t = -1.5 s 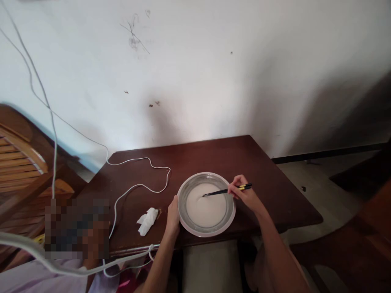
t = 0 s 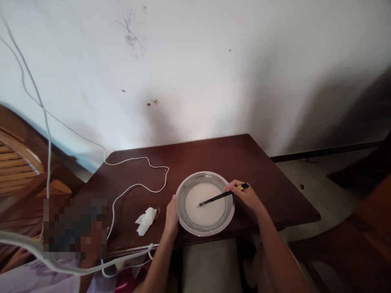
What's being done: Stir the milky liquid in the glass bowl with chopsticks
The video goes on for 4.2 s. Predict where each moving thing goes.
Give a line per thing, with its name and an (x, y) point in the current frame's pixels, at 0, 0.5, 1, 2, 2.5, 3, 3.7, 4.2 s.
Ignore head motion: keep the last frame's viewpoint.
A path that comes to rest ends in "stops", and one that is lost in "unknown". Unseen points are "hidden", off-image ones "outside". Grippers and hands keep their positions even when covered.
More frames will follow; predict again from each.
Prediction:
pair of black chopsticks with gold bands: (224, 195) (233, 190) (234, 195) (226, 191) (236, 190) (232, 196) (235, 190) (232, 196)

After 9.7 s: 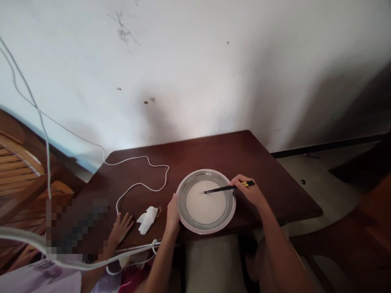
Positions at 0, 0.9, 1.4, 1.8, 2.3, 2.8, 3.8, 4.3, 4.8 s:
pair of black chopsticks with gold bands: (229, 187) (234, 192) (226, 195) (227, 195) (229, 188) (238, 192) (229, 188) (237, 186) (237, 193)

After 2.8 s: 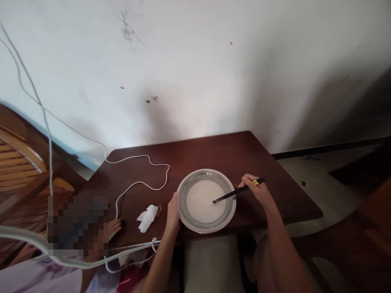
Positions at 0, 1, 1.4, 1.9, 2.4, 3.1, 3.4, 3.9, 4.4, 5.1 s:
pair of black chopsticks with gold bands: (238, 191) (229, 188) (237, 186) (236, 192) (227, 191) (228, 192) (233, 194) (227, 189) (237, 189) (237, 188)

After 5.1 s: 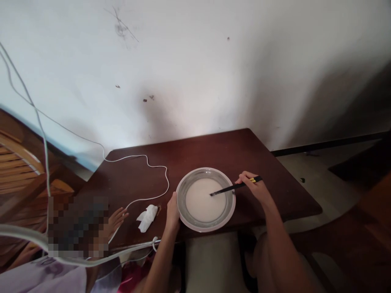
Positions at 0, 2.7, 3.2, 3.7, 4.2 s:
pair of black chopsticks with gold bands: (236, 186) (233, 191) (226, 188) (235, 186) (228, 192)

